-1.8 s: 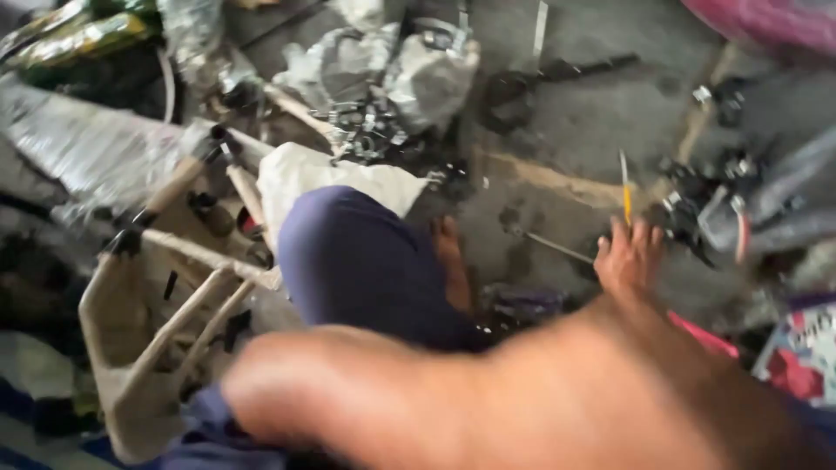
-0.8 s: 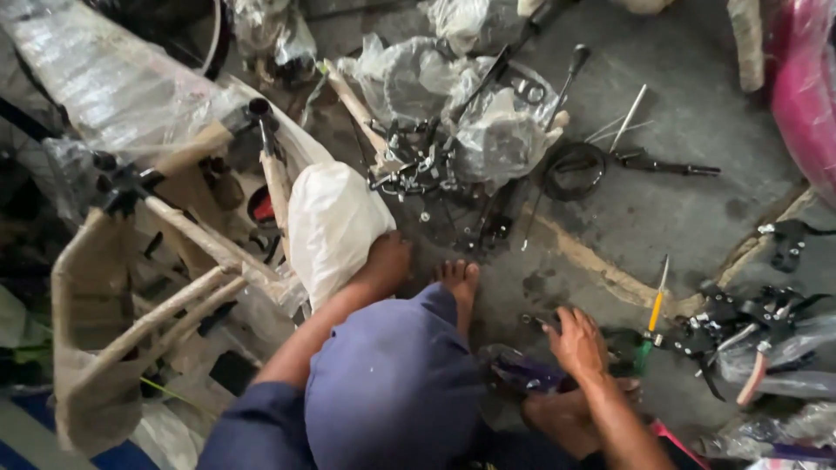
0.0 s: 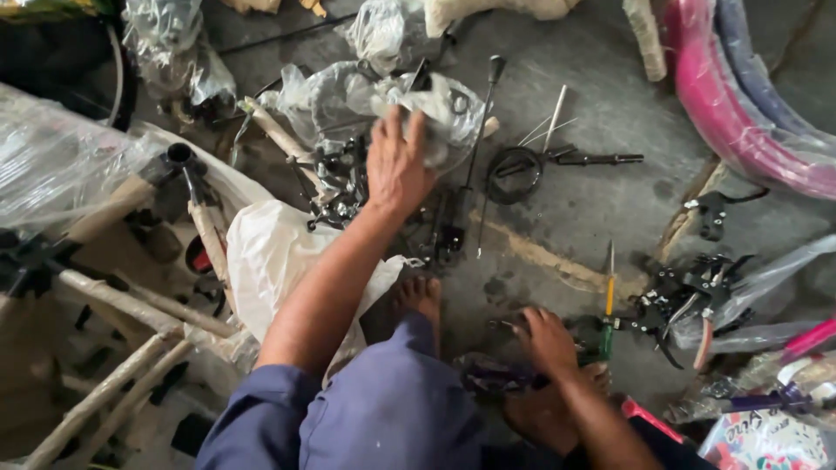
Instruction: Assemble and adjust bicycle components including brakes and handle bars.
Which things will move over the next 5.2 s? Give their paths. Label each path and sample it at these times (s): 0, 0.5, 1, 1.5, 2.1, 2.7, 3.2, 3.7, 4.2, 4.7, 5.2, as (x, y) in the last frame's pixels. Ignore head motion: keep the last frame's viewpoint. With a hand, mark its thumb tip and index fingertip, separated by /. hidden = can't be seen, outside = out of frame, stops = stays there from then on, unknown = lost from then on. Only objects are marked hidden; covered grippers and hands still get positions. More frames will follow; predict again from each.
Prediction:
clear plastic bag of parts: (415, 107) (416, 125) stops
black caliper brake with long bolt: hidden hidden (373, 233) (378, 227) (560, 309) (701, 345) (685, 345) (702, 383) (691, 364) (694, 384) (693, 391)
bent steel socket wrench: (509, 325) (511, 321) (518, 330) (531, 309) (609, 367) (665, 437) (680, 388) outside outside outside outside
left hand: (429, 167)/(419, 111) (437, 180)/(426, 152) (392, 244)/(375, 229) (398, 249)/(377, 223) (555, 349)/(584, 302) (661, 349)/(624, 357) (657, 335)/(605, 333) (681, 383)/(637, 368) (664, 362)/(622, 356) (672, 383)/(627, 372) (669, 383)/(625, 380)
right hand: (514, 332)/(523, 311) (516, 325)/(526, 310) (519, 332)/(526, 310) (531, 324)/(529, 305) (581, 357)/(587, 306) (702, 374)/(675, 383) (681, 387)/(669, 373) (748, 447)/(797, 448) (758, 437)/(743, 428) (743, 458)/outside (681, 415)/(693, 420)

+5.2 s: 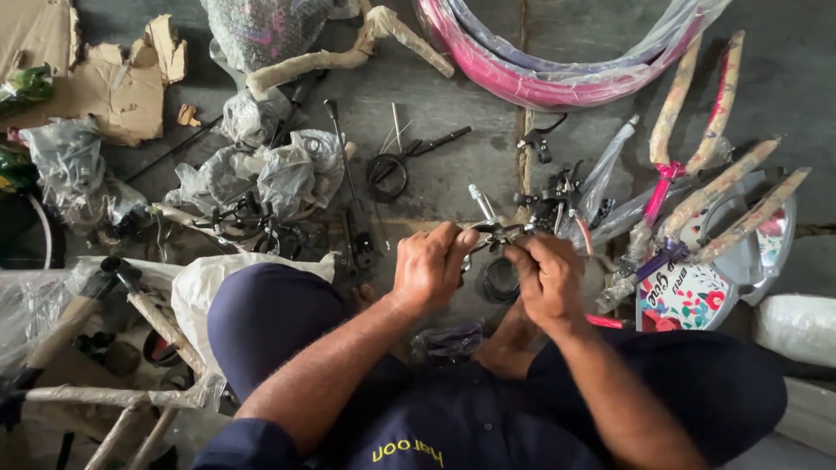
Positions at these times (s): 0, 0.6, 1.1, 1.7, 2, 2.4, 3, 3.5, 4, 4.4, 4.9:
black caliper brake with long bolt: (494, 231) (473, 201) (476, 207) (493, 219) (495, 218) (490, 222) (451, 191) (407, 153) (115, 243) (140, 238) (140, 238)
black caliper brake: hidden hidden hidden hidden hidden hidden hidden hidden hidden (224, 227) (318, 161)
bent steel socket wrench: (575, 251) (496, 284) (504, 261) (629, 206) (615, 224) (556, 241) (506, 260) (498, 239) (480, 300) (485, 303) (480, 249)
left hand: (474, 233)/(458, 250) (431, 201)/(441, 234) (450, 215)/(437, 234) (474, 229)/(459, 245) (475, 233)/(463, 241) (469, 229)/(457, 243) (403, 198)/(423, 224) (346, 161)/(356, 189) (146, 234)/(133, 246) (226, 220)/(201, 230) (308, 149)/(290, 147)
right hand: (500, 252)/(512, 253) (493, 238)/(465, 245) (488, 248)/(500, 243) (509, 237)/(512, 222) (495, 235)/(514, 223) (498, 233)/(518, 229) (477, 253)/(478, 249) (467, 246)/(461, 233) (464, 302)/(480, 303) (457, 297)/(461, 294) (464, 251)/(460, 254)

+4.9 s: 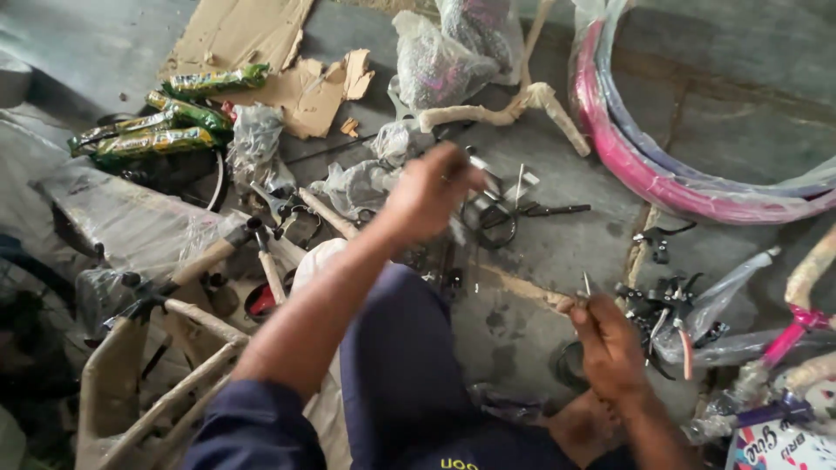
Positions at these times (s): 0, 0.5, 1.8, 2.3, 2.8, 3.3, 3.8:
black caliper brake: (481, 189) (595, 291) (595, 292) (590, 276) (590, 279) (573, 285) (569, 275)
bent steel socket wrench: (590, 313) (758, 292) (659, 333) (617, 342) (594, 329) (610, 352) (625, 357)
left hand: (479, 178)/(462, 172) (588, 300)/(562, 297) (586, 301)/(573, 299) (561, 266)/(553, 279) (575, 278)/(562, 286) (560, 294)/(569, 280) (577, 311)/(584, 290)
right hand: (575, 310)/(568, 312) (614, 322)/(631, 325) (603, 317)/(611, 321) (595, 321)/(599, 308) (580, 309)/(580, 316) (585, 336)/(564, 330) (608, 346)/(622, 348)

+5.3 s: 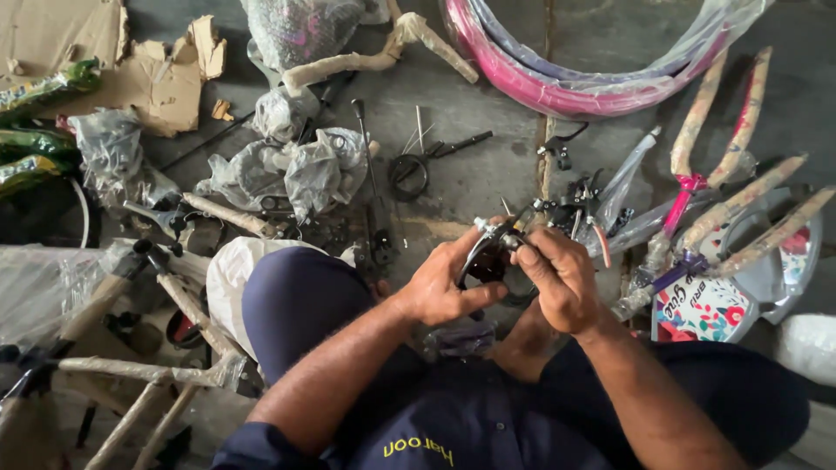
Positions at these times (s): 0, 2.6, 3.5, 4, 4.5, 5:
black caliper brake: (489, 238) (444, 228) (486, 235) (524, 242) (506, 255) (489, 246)
bent steel socket wrench: (525, 251) (562, 291) stops
empty clear plastic wrapper: hidden (561, 352) (556, 384) hidden hidden hidden
left hand: (500, 294)/(507, 216) (433, 257)/(428, 241) (491, 247)/(482, 235) (497, 246)/(514, 243) (506, 283)/(525, 246) (495, 285)/(509, 243)
right hand: (524, 248)/(521, 258) (533, 386)/(562, 363) (538, 427)/(544, 421) (578, 384)/(577, 380) unknown

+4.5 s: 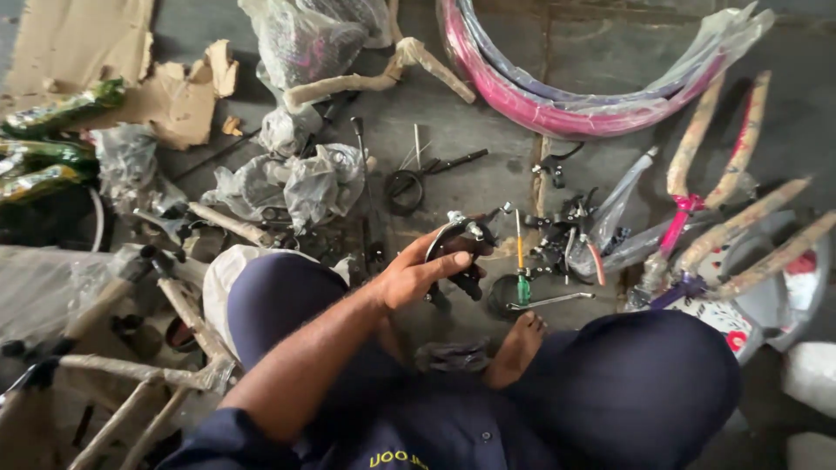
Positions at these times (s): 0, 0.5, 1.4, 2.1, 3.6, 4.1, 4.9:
white plastic sack: (222, 281) (222, 281) (222, 281) (222, 281) (222, 281) (221, 293) (216, 317)
black caliper brake: (462, 231) (461, 227) (478, 232) (481, 239) (275, 240) (262, 221) (262, 221)
black caliper brake: hidden hidden hidden hidden hidden (254, 250) (268, 267)
small steel spanner: hidden (682, 265) (497, 233) (490, 234) (435, 287) stops
left hand: (462, 256)/(483, 223) (458, 261)/(469, 223) (464, 259)/(479, 237) (460, 273)/(480, 247) (275, 238)/(242, 225) (273, 261)/(223, 244) (279, 269)/(252, 270)

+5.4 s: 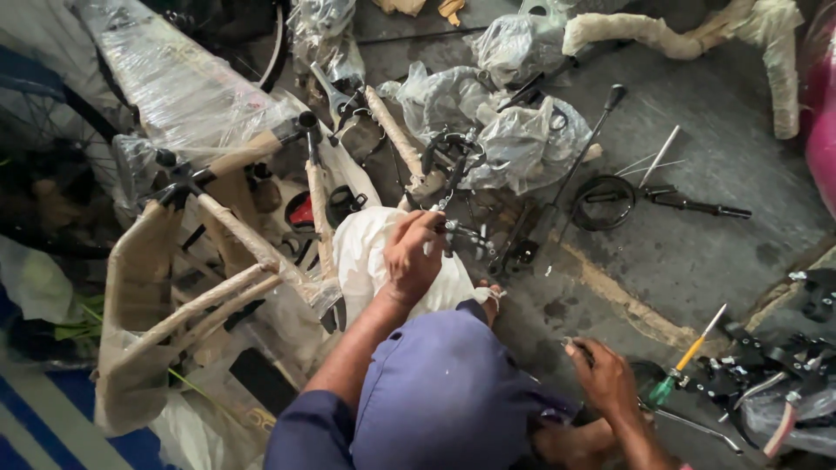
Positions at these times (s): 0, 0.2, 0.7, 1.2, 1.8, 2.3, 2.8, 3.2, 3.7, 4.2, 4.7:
black caliper brake: (455, 232) (464, 235) (596, 282) (776, 385) (698, 408) (726, 430) (733, 441) (730, 449) (749, 455) (750, 459) outside
small steel spanner: (575, 345) (576, 347) (627, 383) (738, 462) (706, 443) outside outside outside outside outside outside
left hand: (439, 230)/(429, 228) (458, 244)/(463, 238) (576, 298)/(589, 258) (774, 420)/(788, 340) (721, 443)/(736, 434) (737, 455)/(753, 424) outside/(761, 422) outside/(751, 434) outside/(774, 444) outside/(778, 426) outside/(779, 448)
right hand: (570, 348)/(575, 340) (569, 351)/(577, 343) (596, 295)/(593, 291) (766, 410)/(741, 401) (696, 434)/(709, 443) outside outside outside outside/(713, 469) outside outside

